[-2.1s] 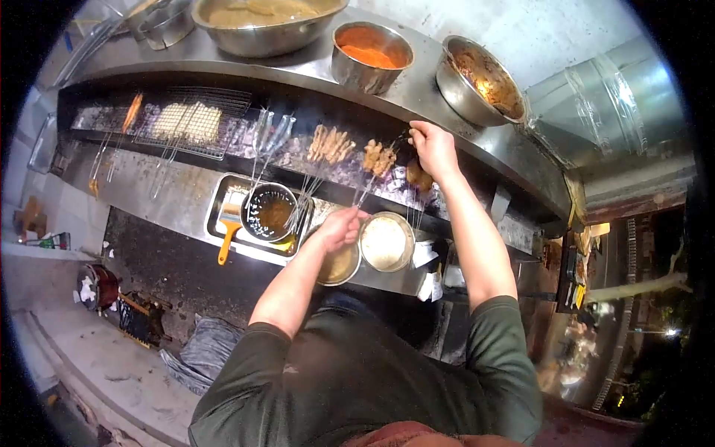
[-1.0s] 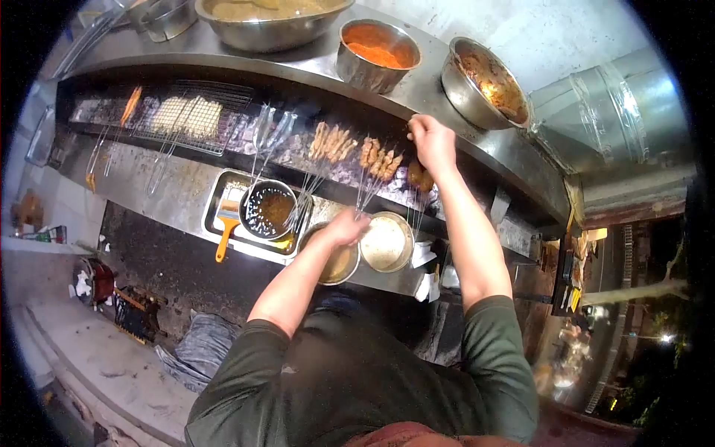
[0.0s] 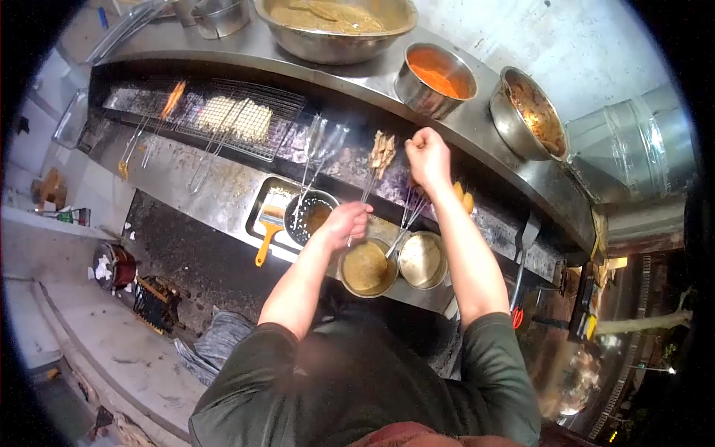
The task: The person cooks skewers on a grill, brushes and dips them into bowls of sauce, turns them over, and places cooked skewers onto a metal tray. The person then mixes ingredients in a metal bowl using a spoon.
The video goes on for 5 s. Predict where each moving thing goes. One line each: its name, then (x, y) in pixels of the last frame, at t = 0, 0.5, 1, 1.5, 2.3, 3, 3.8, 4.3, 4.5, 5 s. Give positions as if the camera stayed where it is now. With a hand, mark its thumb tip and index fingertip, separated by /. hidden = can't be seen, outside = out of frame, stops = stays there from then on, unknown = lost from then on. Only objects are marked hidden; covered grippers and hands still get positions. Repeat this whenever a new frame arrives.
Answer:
small silver fish skewers: (324, 140) (324, 140) (326, 140) (335, 141) (337, 138) (347, 141) stops
left hand: (362, 205)/(371, 210) (369, 213)/(359, 212) (305, 197)/(297, 187) (317, 192)/(327, 193) (317, 192)/(325, 199) (320, 192)/(324, 197) (320, 186)/(325, 194) (322, 190)/(313, 179) (359, 217)/(350, 198) (377, 210)/(373, 221)
right hand: (411, 142)/(417, 143) (411, 205)/(427, 192) (419, 251)/(444, 236) (424, 273)/(446, 260) (388, 237)/(418, 230) (393, 232)/(423, 227) (398, 233)/(417, 226) (406, 233)/(398, 231) (405, 233)/(398, 230) (413, 232)/(408, 237)

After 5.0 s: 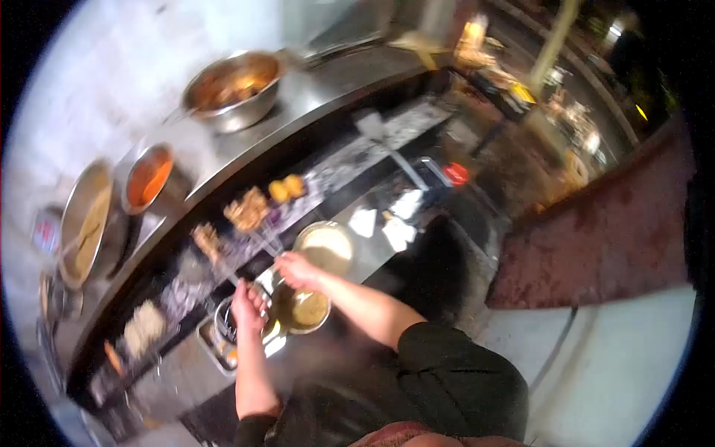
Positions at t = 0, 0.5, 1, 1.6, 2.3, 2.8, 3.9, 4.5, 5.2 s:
pale meat strip skewers: (208, 241) (222, 237) stops
small silver fish skewers: (192, 268) (192, 268) (192, 268) (192, 268) (182, 275) (181, 273) (174, 283) stops
left hand: (242, 281)/(246, 290) (251, 274)/(263, 276) (259, 283)/(268, 283) (177, 390)/(178, 388) (134, 406)/(127, 404) (135, 405)/(129, 402) (131, 392)/(133, 391) stops
right hand: (276, 260)/(279, 266) (275, 263)/(274, 269) (284, 264)/(288, 256) (233, 321)/(235, 297) (202, 329)/(203, 321) (205, 326)/(202, 326) (224, 333)/(239, 323) (212, 349)/(224, 337) (212, 377)/(216, 369)

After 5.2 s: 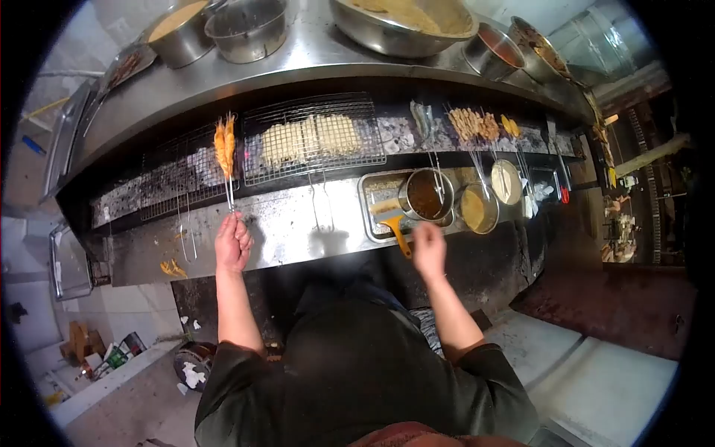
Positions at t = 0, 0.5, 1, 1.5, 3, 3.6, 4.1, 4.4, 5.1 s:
small silver fish skewers: (422, 120) (422, 120) (437, 120) (444, 123) (435, 124) stops
orange shrimp skewers: (226, 145) (349, 127) (403, 123) (413, 123) (410, 124) stops
left hand: (231, 215)/(239, 215) (340, 206)/(347, 209) (410, 183)/(417, 186) (422, 178)/(430, 178) (421, 176)/(416, 180) (419, 174)/(422, 178) (424, 174)/(430, 177) (421, 174)/(424, 179) (415, 172)/(424, 173)
right hand: (417, 230)/(419, 225) (397, 225)/(404, 214) (445, 172)/(441, 174) (453, 176)/(449, 179) (501, 214)/(497, 216) (435, 97)/(430, 92) (419, 104)/(414, 101) stops

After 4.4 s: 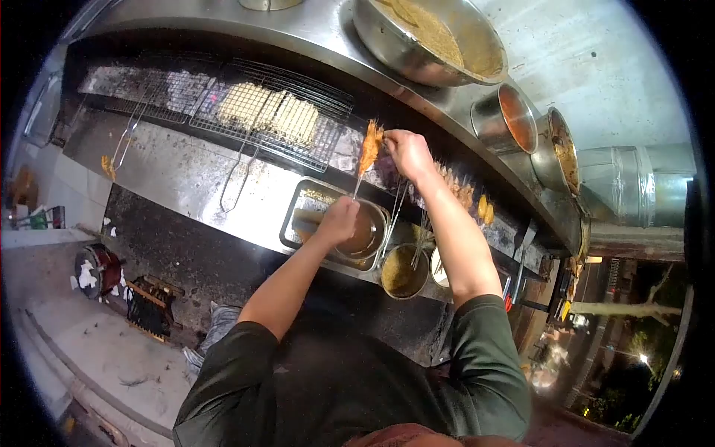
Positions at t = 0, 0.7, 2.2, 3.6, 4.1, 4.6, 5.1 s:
left hand: (356, 203)/(356, 210) (349, 197)/(357, 204) (351, 209)/(341, 201) (356, 204)/(355, 202) (353, 205)/(348, 202) (351, 195)/(348, 198) (353, 197)/(343, 194)
right hand: (389, 140)/(387, 133) (391, 136)/(389, 129) (398, 275)/(398, 273) (403, 133)/(403, 128) (407, 131)/(405, 125) (506, 148)/(503, 141) (496, 122)/(493, 118)

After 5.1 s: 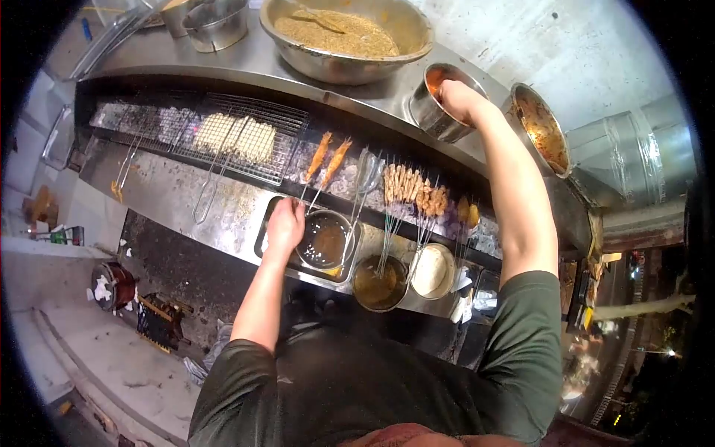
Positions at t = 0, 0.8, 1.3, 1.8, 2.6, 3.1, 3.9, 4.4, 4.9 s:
left hand: (303, 205)/(296, 204) (351, 231)/(339, 217) (350, 230)/(342, 223) (387, 257)/(377, 246) (387, 241)/(375, 238) (387, 238)/(384, 244) (392, 237)/(394, 244) (388, 235)/(391, 241) (386, 234)/(389, 241)
right hand: (442, 107)/(440, 104) (447, 86)/(449, 85) (444, 104)/(440, 97) (451, 98)/(445, 89) (442, 102)/(436, 95) (500, 101)/(500, 89) (429, 243)/(424, 244) (423, 243)/(417, 247) (394, 228)/(396, 233)

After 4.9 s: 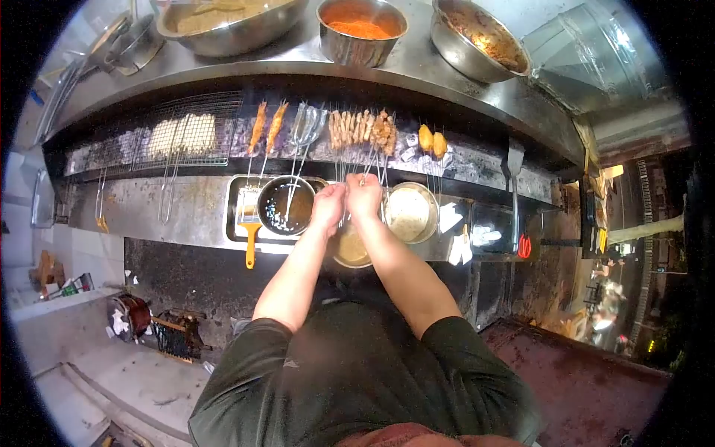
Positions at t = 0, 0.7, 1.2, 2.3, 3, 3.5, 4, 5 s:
browned meat chunk skewers: (384, 133) (384, 133) (384, 133) (384, 133) (393, 139) stops
pale meat strip skewers: (351, 127) (349, 128) (349, 128) (360, 129) (373, 133) (382, 133) stops
small bunch of mixed meat skewers: hidden hidden hidden (449, 150) (573, 214) (552, 181) (561, 195) (524, 232)
left hand: (342, 182)/(348, 189) (341, 185)/(346, 191) (340, 184)/(346, 191) (365, 185)/(367, 188) (377, 184)/(383, 191) (384, 182)/(389, 193) (380, 181)/(385, 189) (380, 187)/(386, 193)
right hand: (351, 175)/(354, 180) (346, 173)/(351, 176) (344, 173)/(349, 176) (431, 209)/(436, 210) (556, 240)/(554, 235) (547, 211)/(547, 212) (553, 229)/(552, 227) (539, 250)/(542, 246)

